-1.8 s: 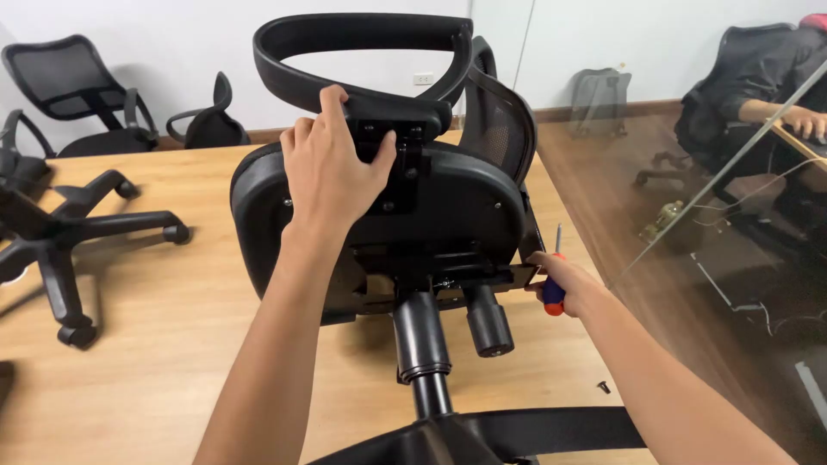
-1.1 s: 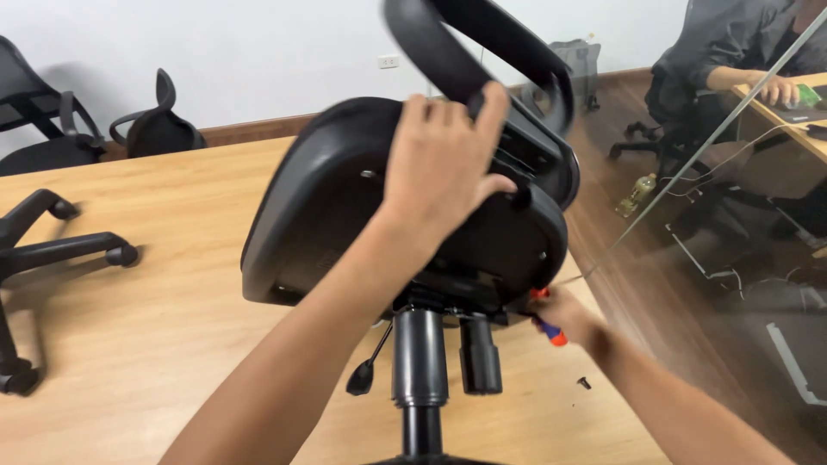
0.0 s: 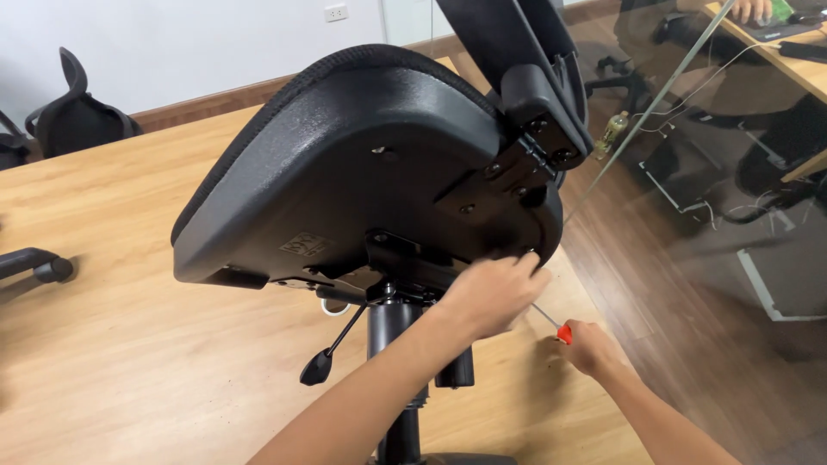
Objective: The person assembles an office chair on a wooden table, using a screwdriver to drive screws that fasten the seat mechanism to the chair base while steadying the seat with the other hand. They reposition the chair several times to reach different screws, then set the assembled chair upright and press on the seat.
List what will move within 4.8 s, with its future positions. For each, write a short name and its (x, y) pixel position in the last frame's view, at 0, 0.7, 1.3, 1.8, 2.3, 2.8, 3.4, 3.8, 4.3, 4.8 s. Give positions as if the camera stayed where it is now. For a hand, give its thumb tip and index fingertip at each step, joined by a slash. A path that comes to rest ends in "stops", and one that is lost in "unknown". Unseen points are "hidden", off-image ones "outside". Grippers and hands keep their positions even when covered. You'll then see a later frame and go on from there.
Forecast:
black office chair with armrests: (394, 213) (406, 213) (404, 210) (407, 211) (386, 213) (350, 221) (373, 220) (375, 219) (405, 217) (397, 212)
orange and blue screwdriver: (563, 333) (555, 292) (510, 298) (499, 292) (495, 281) (478, 270) (493, 285) (492, 287) (506, 288) (501, 288)
left hand: (513, 295)/(524, 285) (475, 230)/(479, 181) (467, 287)/(477, 290) (436, 191)/(377, 66) (338, 195)/(269, 115) (257, 213)/(168, 150) (342, 201)/(266, 114) (352, 198)/(278, 106) (421, 188)/(376, 82) (317, 224)/(299, 115)
right hand: (549, 347)/(566, 338) (538, 277)/(536, 284) (499, 300)/(504, 288) (499, 294)/(493, 279) (491, 286)/(493, 275) (470, 276)/(462, 270) (478, 284)/(479, 276) (476, 285)/(485, 286) (482, 289)/(486, 286) (485, 290)/(490, 289)

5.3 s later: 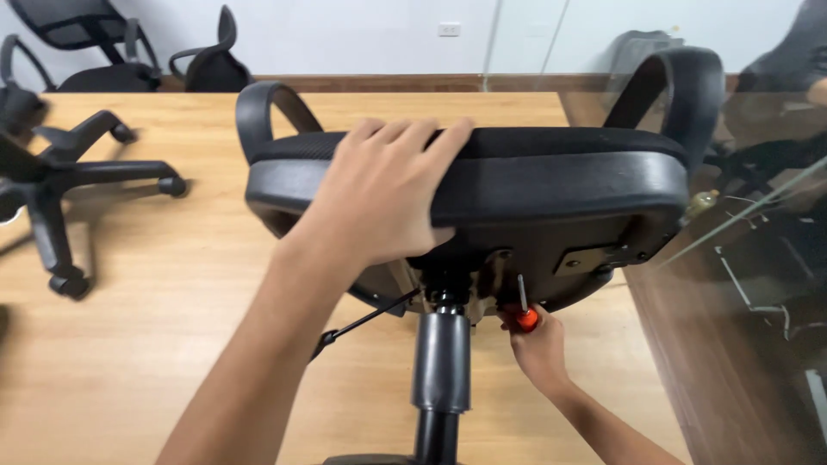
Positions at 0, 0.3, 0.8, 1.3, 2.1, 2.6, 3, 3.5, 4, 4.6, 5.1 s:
black office chair with armrests: (463, 222) (473, 230) (467, 231) (471, 234) (477, 235) (477, 236) (478, 234) (480, 235) (474, 232) (472, 227) (472, 226)
orange and blue screwdriver: (526, 316) (528, 323) (531, 320) (532, 327) (534, 380) (529, 388) (530, 386) (528, 389) (527, 383) (515, 382) (514, 381)
left hand: (443, 230)/(457, 119) (487, 249)/(513, 198) (519, 357)/(514, 354) (511, 329)/(511, 319) (500, 309)/(514, 312) (501, 310)/(511, 314) (501, 307)/(510, 313) (501, 312)/(506, 329) (502, 304)/(513, 316) (505, 302)/(514, 312) (503, 297)/(500, 313)
right hand: (505, 316)/(505, 312) (502, 319)/(504, 320) (516, 329)/(515, 331) (510, 329)/(511, 320) (530, 377)/(519, 383) (528, 382)/(515, 397) (530, 381)/(514, 397) (534, 382)/(514, 398) (522, 382)/(521, 398) (512, 376)/(505, 393) (524, 371)/(507, 391)

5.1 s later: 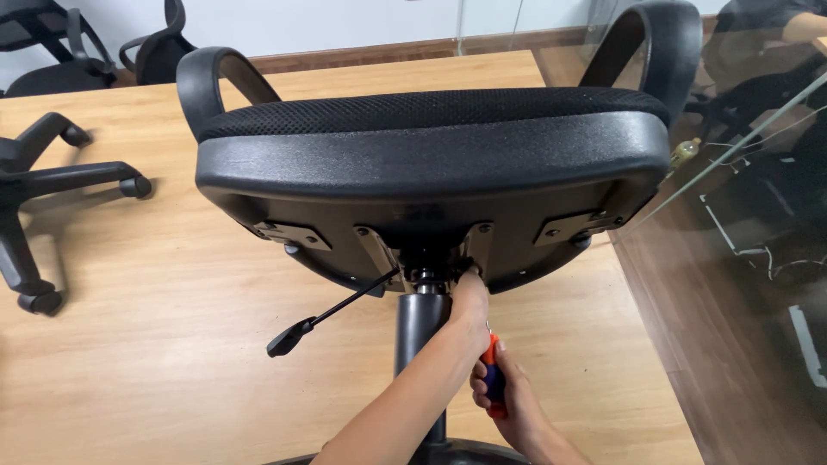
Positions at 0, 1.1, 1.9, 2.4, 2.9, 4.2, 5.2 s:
left hand: (476, 270)/(476, 286) (471, 270)/(475, 282) (492, 325)/(482, 321) (491, 325)/(477, 321) (497, 314)/(481, 308) (491, 349)/(478, 327) (505, 343)/(476, 337)
right hand: (500, 341)/(485, 362) (510, 336)/(492, 363) (485, 345)/(473, 356) (500, 338)/(495, 344) (499, 357)/(489, 355) (492, 378)/(491, 380) (502, 375)/(484, 371)

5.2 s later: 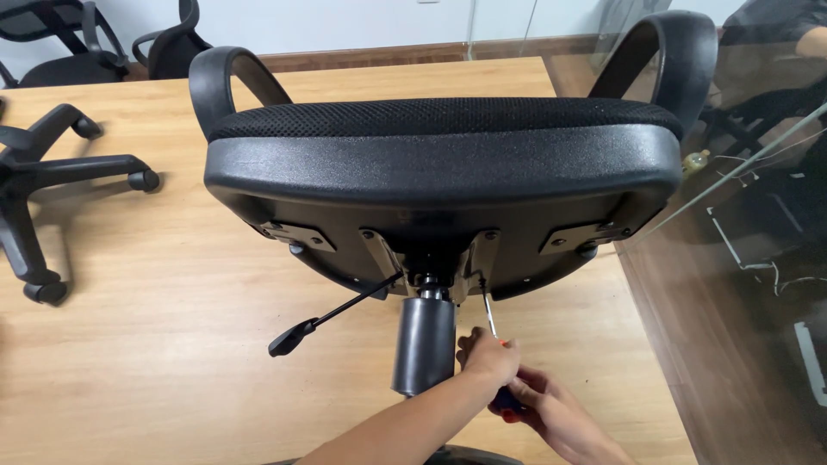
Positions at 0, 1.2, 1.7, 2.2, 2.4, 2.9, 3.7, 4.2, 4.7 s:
left hand: (512, 347)/(483, 339) (510, 347)/(494, 343) (507, 350)/(496, 338) (503, 345)/(485, 317) (501, 347)/(483, 340) (503, 339)/(474, 329) (491, 347)/(493, 352) (496, 337)/(491, 342) (492, 348)/(491, 356)
right hand: (509, 378)/(491, 374) (516, 374)/(518, 373) (507, 376)/(506, 360) (499, 387)/(498, 366) (512, 383)/(503, 360) (488, 392)/(496, 379) (515, 378)/(490, 370) (503, 364)/(484, 366) (520, 380)/(496, 362)

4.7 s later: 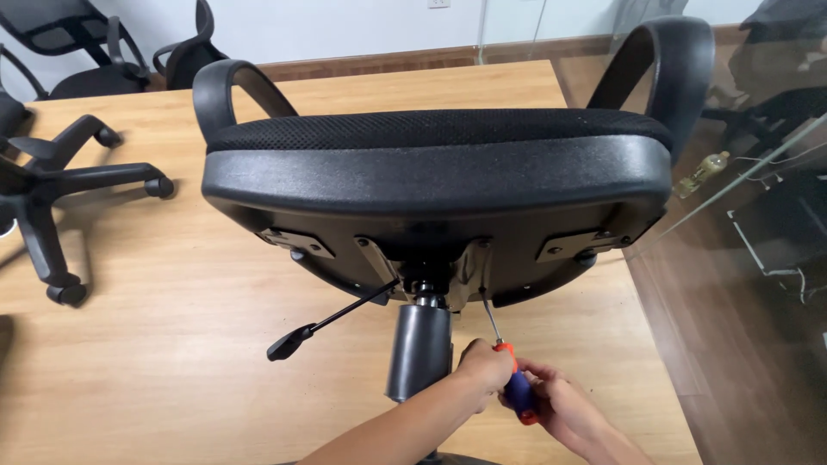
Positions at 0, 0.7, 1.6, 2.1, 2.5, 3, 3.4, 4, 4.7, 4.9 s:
orange and blue screwdriver: (508, 360) (500, 358) (499, 358) (501, 359) (498, 356) (491, 352) (487, 352) stops
left hand: (502, 351)/(501, 359) (514, 347)/(494, 350) (509, 344)/(504, 347) (511, 340)/(498, 341) (506, 352)/(498, 342) (506, 334)/(494, 332) (496, 353)/(494, 330) (496, 354)/(488, 325) (489, 349)/(488, 332) (489, 350)/(488, 330)
right hand: (529, 383)/(505, 365) (513, 385)/(501, 381) (519, 384)/(496, 385) (523, 378)/(504, 376) (515, 363)/(500, 377) (500, 387)/(501, 367) (509, 380)/(499, 363) (498, 381)/(484, 372) (495, 373)/(484, 380) (502, 373)/(485, 374)

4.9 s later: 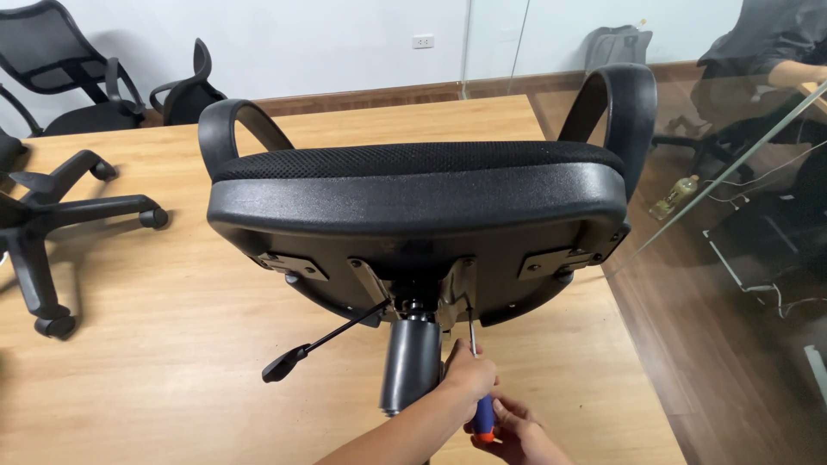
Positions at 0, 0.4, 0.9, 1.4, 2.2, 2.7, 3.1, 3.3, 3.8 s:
orange and blue screwdriver: (478, 377) (479, 376) (483, 377) (485, 374) (495, 370) (487, 372) (488, 375) (487, 376) (479, 374)
left hand: (483, 373)/(481, 352) (484, 368)/(476, 346) (484, 369)/(476, 345) (492, 373)/(487, 358) (488, 355)/(492, 357) (490, 361)/(490, 352) (488, 363)/(489, 354) (487, 367)/(486, 355) (485, 358)/(468, 343)
right hand: (497, 395)/(481, 398) (492, 400)/(478, 403) (478, 409)/(482, 400) (502, 384)/(488, 389) (495, 389)/(492, 384) (501, 377)/(485, 391) (503, 380)/(499, 414) (500, 381)/(498, 419) (483, 379)/(477, 400)

